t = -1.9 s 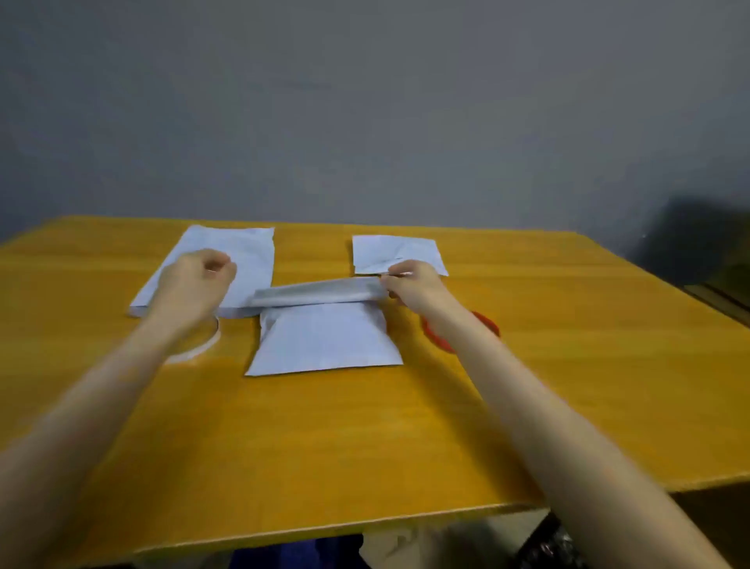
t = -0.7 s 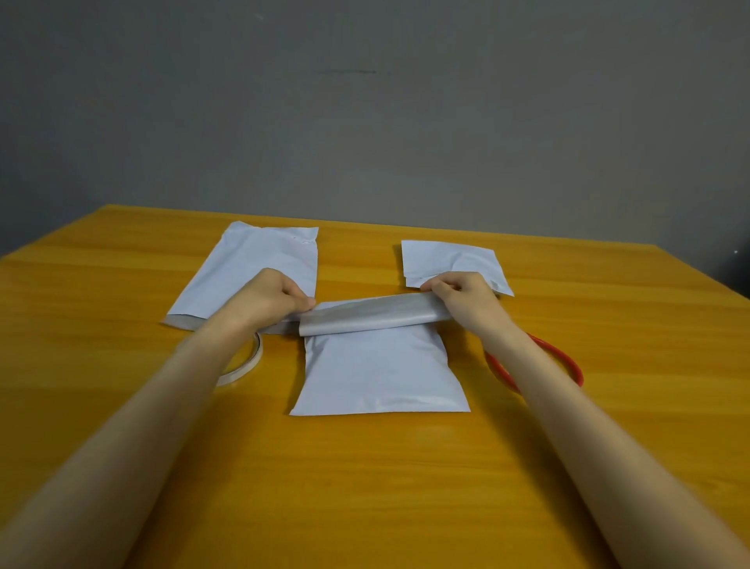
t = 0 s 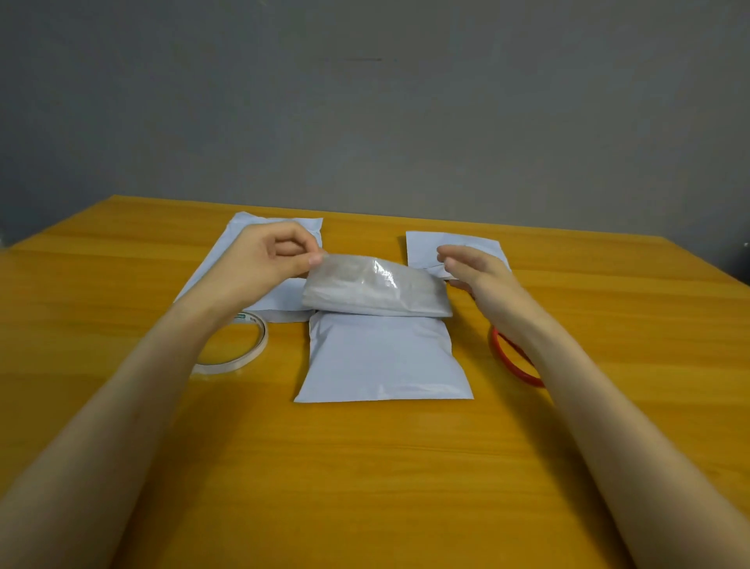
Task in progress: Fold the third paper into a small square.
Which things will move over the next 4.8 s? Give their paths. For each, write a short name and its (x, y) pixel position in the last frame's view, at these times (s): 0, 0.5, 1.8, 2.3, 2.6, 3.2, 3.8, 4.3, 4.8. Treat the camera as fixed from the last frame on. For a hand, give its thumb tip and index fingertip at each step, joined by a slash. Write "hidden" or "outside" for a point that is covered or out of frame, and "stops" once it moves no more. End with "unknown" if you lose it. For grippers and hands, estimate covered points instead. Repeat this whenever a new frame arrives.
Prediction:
white plastic mailer bag: (381, 334) (379, 340) (379, 351) (378, 350) (379, 349) (383, 350) (383, 364) (378, 365) (378, 367)
left hand: (323, 253)/(325, 253) (321, 257)/(332, 268) (457, 297)/(439, 302) (455, 293)/(460, 295) (466, 281)/(446, 298) (439, 302)/(433, 296) (313, 324)/(324, 315) (305, 354)/(318, 337) (314, 376)/(322, 358)
right hand: (444, 257)/(432, 246) (450, 279)/(432, 280) (442, 296)/(435, 301) (444, 301)/(443, 305) (483, 291)/(449, 283) (462, 276)/(467, 289) (455, 339)/(459, 343) (446, 374)/(448, 379) (449, 383)/(450, 387)

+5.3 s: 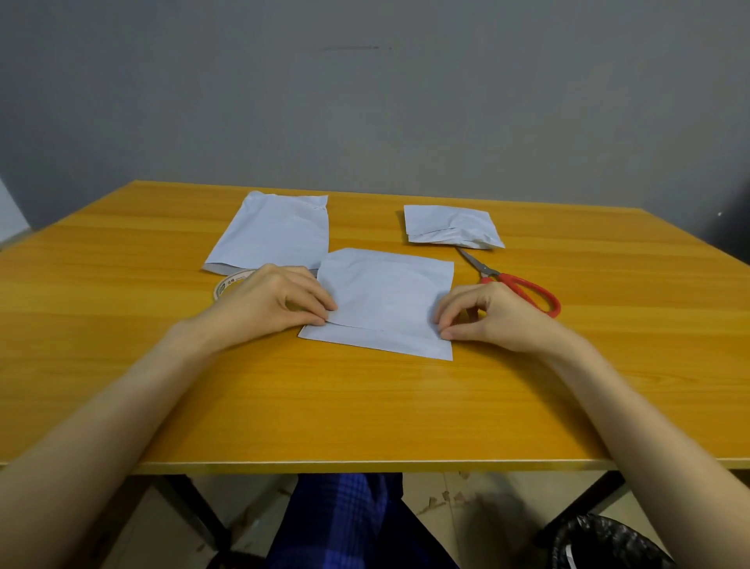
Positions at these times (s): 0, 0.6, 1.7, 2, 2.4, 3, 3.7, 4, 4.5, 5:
white plastic mailer bag: (383, 302) (386, 303) (406, 315) (399, 318) (396, 297) (394, 297) (402, 289) stops
left hand: (337, 313)/(338, 316) (311, 331)/(325, 323) (405, 302)/(413, 264) (391, 303)/(389, 262) (390, 284)/(382, 245) (390, 287)/(383, 249) (346, 297)/(337, 263) (344, 293)/(333, 310) (353, 291)/(344, 283) (355, 301)/(345, 289)
right hand: (439, 335)/(438, 334) (451, 350)/(443, 341) (440, 257)/(427, 251) (387, 292)/(403, 260) (390, 272)/(404, 250) (393, 273)/(404, 255) (344, 331)/(340, 291) (351, 332)/(351, 285) (353, 329)/(352, 279) (367, 342)/(383, 290)

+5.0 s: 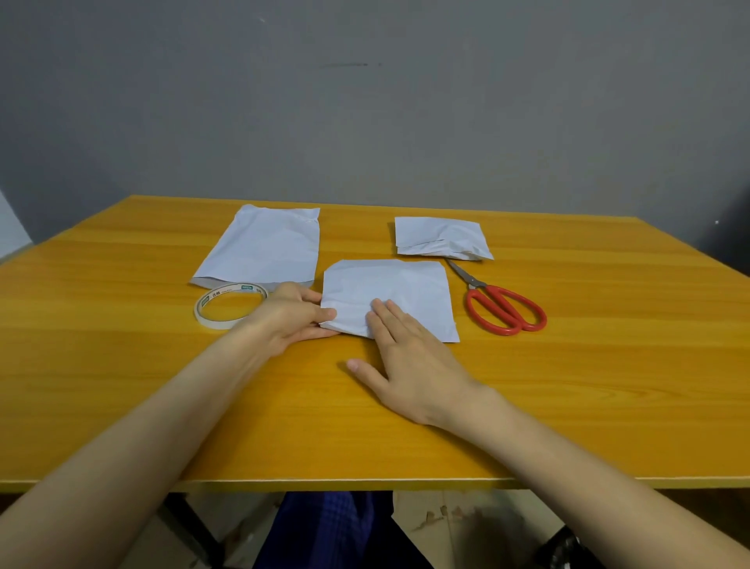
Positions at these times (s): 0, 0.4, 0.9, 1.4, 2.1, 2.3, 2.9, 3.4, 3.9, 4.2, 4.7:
left hand: (338, 315)/(330, 302) (335, 316)/(333, 306) (335, 315)/(334, 307) (326, 321)/(338, 309) (328, 324)/(336, 310) (328, 323)/(337, 310) (327, 322)/(335, 310) (329, 323)/(337, 310) (328, 321)/(332, 303) (325, 319)/(328, 301) (309, 255)/(309, 242)
right hand: (347, 357)/(366, 304) (371, 356)/(407, 314) (398, 346)/(442, 330) (309, 343)/(322, 303) (363, 345)/(387, 294) (369, 353)/(394, 294) (393, 354)/(419, 305) (403, 343)/(435, 306) (336, 344)/(354, 297) (411, 328)/(425, 305) (432, 252)/(421, 245)

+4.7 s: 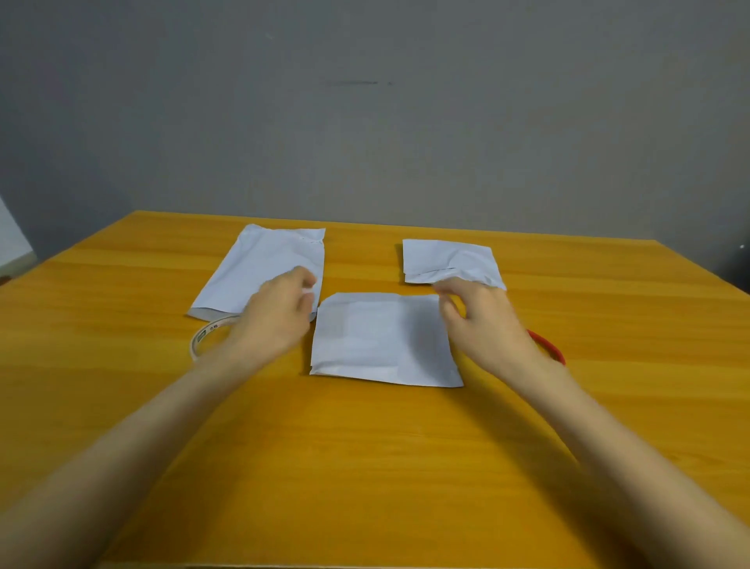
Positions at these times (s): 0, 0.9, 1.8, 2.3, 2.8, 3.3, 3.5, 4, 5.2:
white plastic mailer bag: (384, 339) (384, 339) (367, 316) (371, 292) (363, 291) (347, 302) (345, 307) (367, 300) (371, 284)
left hand: (311, 291)/(311, 275) (358, 321)/(351, 293) (327, 259)/(326, 254) (305, 238)/(315, 229) (308, 225)/(302, 212) (301, 225)/(307, 219) (301, 229)/(307, 222) (300, 228)/(305, 221) (345, 277)/(343, 257)
right hand: (442, 292)/(430, 281) (399, 311)/(412, 291) (420, 264)/(425, 266) (438, 239)/(423, 251) (434, 239)/(436, 227) (418, 250)/(412, 247) (411, 254)/(406, 255) (443, 248)/(432, 248) (410, 273)/(411, 270)

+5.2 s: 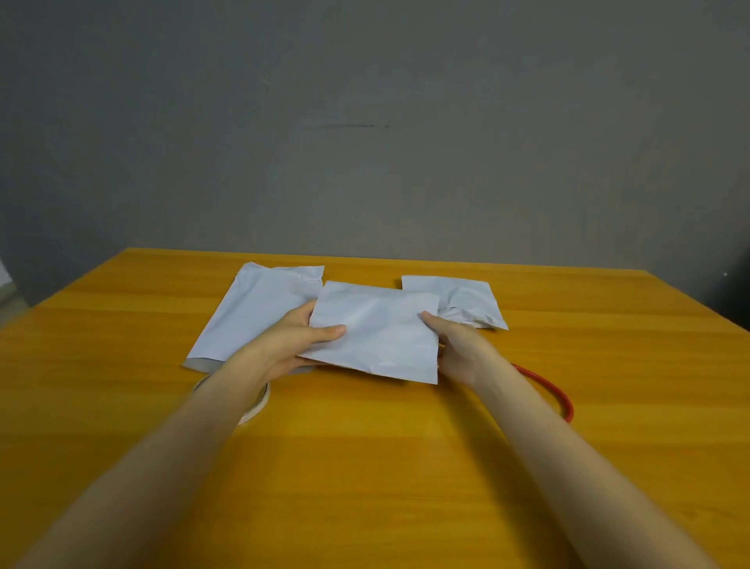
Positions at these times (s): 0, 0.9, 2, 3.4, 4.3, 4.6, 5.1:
white plastic mailer bag: (375, 331) (368, 292) stops
long white mailer bag with gray flap: (259, 313) (259, 313) (259, 313) (251, 303) (256, 285) (255, 303) (254, 278)
left hand: (349, 324)/(345, 301) (315, 292)/(316, 259) (240, 303)/(238, 287) (203, 317)/(209, 306) (205, 308)/(212, 295) (213, 318)/(204, 311) (195, 281)/(220, 277)
right hand: (414, 317)/(414, 313) (423, 305)/(418, 280) (390, 307)/(386, 282) (288, 321)/(287, 303) (289, 300)/(287, 303) (304, 323)/(291, 303) (296, 271)/(294, 280)

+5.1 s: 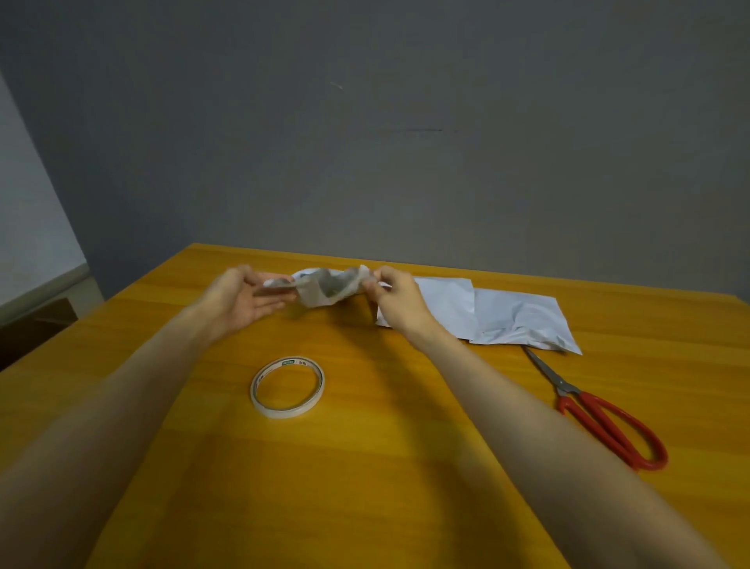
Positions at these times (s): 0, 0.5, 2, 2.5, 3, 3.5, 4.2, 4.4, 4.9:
long white mailer bag with gray flap: (327, 285) (358, 260) (427, 411) (430, 423) (424, 433) (416, 454) (425, 448) (425, 446) (423, 418)
left hand: (265, 283)/(288, 280) (301, 213)/(313, 215) (382, 325)/(371, 327) (398, 327)/(390, 336) (388, 335)/(386, 338) (382, 331)/(390, 322) (386, 348)/(378, 345) (380, 336)/(373, 349) (376, 349)/(370, 344)
right hand: (364, 278)/(362, 288) (427, 206)/(428, 223) (490, 350)/(489, 352) (486, 344)/(496, 334) (481, 351)/(474, 340) (474, 343)/(460, 330) (492, 352)/(502, 366) (495, 341)/(488, 367) (477, 362)/(482, 347)

